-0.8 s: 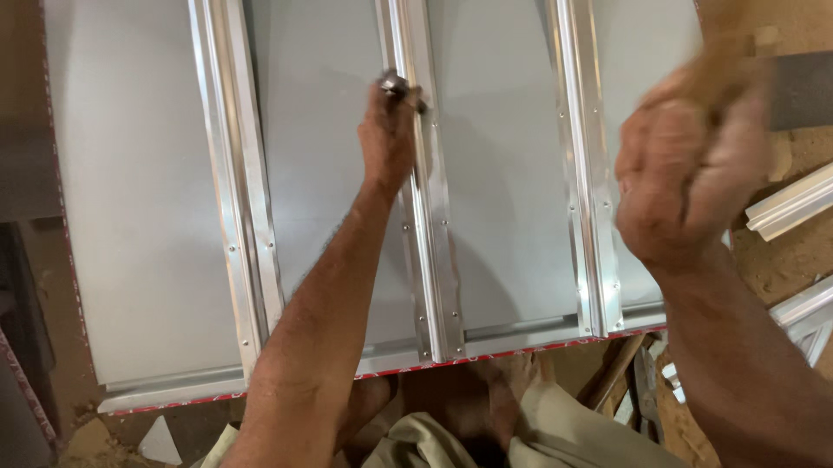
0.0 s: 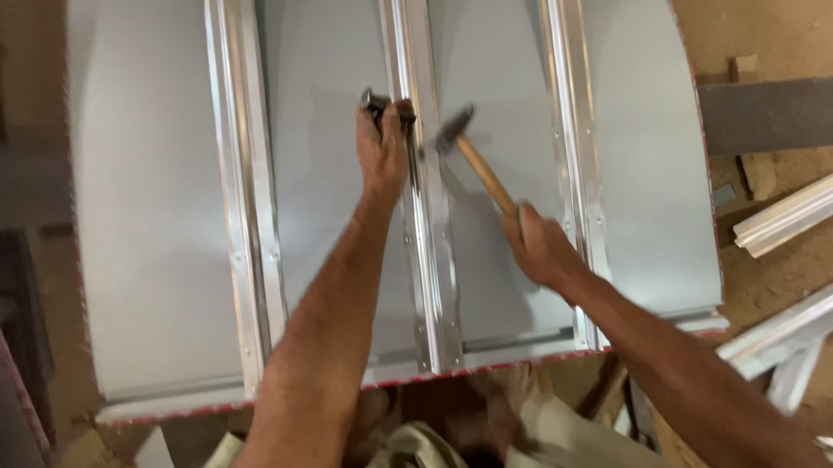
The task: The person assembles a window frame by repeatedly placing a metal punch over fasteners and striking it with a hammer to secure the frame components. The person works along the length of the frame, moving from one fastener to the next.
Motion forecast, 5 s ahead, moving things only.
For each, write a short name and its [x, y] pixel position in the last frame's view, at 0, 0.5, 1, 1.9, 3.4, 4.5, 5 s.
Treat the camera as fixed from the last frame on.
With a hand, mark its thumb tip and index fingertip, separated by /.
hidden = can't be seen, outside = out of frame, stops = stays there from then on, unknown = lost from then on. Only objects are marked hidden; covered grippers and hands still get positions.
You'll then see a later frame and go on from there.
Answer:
wooden-handled hammer: [479, 166] [489, 409] [471, 447] outside [211, 356] hidden [287, 328]
dark metal punch: [385, 108] [429, 317] [418, 416] outside [329, 332] [339, 140] [334, 149]
left hand: [389, 103]/[393, 101] [451, 325]/[423, 304] [388, 417]/[394, 422] outside [338, 318]/[344, 336] [353, 156]/[343, 158] [343, 159]/[336, 146]
right hand: [514, 218]/[526, 223] [521, 410]/[538, 408] [537, 372]/[546, 364] [380, 198]/[394, 172] [431, 230]/[447, 232] [474, 217]/[485, 227] [462, 301]/[484, 306]

